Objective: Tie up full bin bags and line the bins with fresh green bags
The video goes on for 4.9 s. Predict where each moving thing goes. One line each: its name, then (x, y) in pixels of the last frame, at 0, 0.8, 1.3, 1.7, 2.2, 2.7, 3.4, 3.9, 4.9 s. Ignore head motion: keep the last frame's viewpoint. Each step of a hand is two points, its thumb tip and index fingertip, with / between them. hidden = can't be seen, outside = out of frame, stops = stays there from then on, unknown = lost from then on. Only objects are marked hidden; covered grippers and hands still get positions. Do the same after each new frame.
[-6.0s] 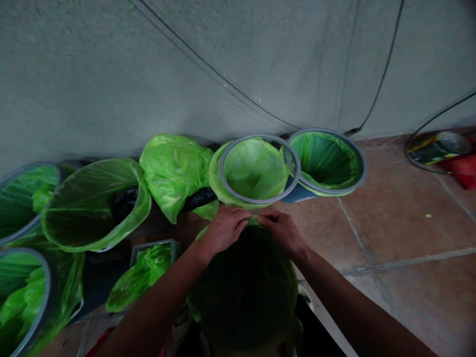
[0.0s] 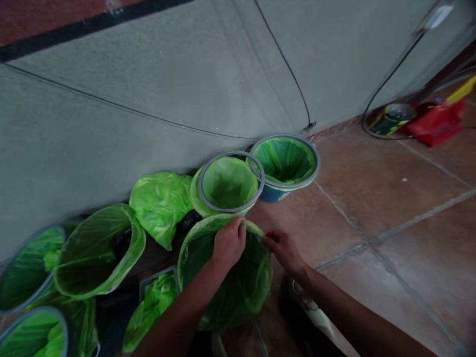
round bin lined with a green bag: (225, 272) (225, 273) (237, 285) (238, 286) (236, 286) (230, 285) (233, 284) stops
grey plastic bin rim ring: (231, 181) (231, 181) (231, 181) (231, 181) (231, 181) (231, 181) (247, 264) (234, 279) (235, 284)
left hand: (242, 228)/(245, 221) (192, 246)/(190, 236) (195, 251)/(199, 248) (196, 248)/(201, 252) (199, 247)/(200, 234) (201, 251)/(196, 233) (143, 266)/(183, 252) (189, 284)/(195, 284) (189, 296)/(191, 294)
right hand: (260, 238)/(260, 241) (255, 245)/(250, 227) (246, 238)/(249, 216) (246, 245)/(246, 225) (251, 239)/(249, 224) (256, 194)/(262, 202) (281, 250)/(286, 264) (278, 260)/(282, 273) (278, 270)/(284, 277)

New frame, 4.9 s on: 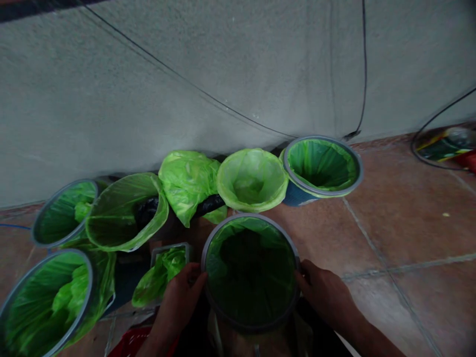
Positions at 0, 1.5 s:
round bin lined with a green bag: (251, 273) (243, 264)
grey plastic bin rim ring: (251, 273) (243, 264)
left hand: (207, 273)/(207, 271) (208, 292)/(209, 287)
right hand: (297, 271)/(301, 280) (266, 226)/(266, 230)

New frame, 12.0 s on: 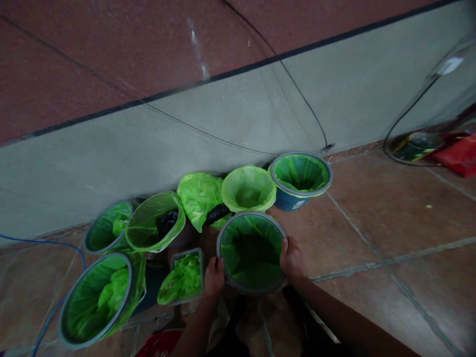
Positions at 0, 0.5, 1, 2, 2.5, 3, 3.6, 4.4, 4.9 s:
round bin lined with a green bag: (252, 253) (244, 258) (248, 259) (252, 255) (250, 254) (254, 254) (253, 252) (258, 250) (256, 263)
grey plastic bin rim ring: (252, 253) (244, 258) (248, 259) (252, 255) (250, 254) (254, 254) (253, 252) (258, 250) (256, 263)
right hand: (286, 242)/(281, 242) (278, 235)/(271, 242) (281, 240)/(276, 247) (290, 268)/(281, 262) (282, 297)/(274, 292) (271, 304)/(265, 297) (288, 275)/(278, 273) (285, 227)/(279, 231) (281, 240)/(278, 240)

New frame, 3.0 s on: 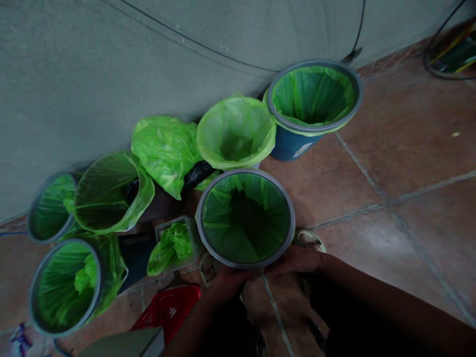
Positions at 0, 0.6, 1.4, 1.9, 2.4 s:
round bin lined with a green bag: (246, 218) (245, 216) (252, 212) (250, 228) (247, 228)
grey plastic bin rim ring: (246, 218) (245, 216) (252, 212) (250, 228) (247, 228)
left hand: (257, 273)/(255, 261) (207, 256)/(216, 245) (198, 207)/(205, 209) (207, 203)/(211, 205) (226, 180)/(228, 178)
right hand: (271, 273)/(262, 264) (291, 238)/(278, 236) (286, 180)/(278, 186) (281, 197)/(276, 197) (255, 176)/(252, 175)

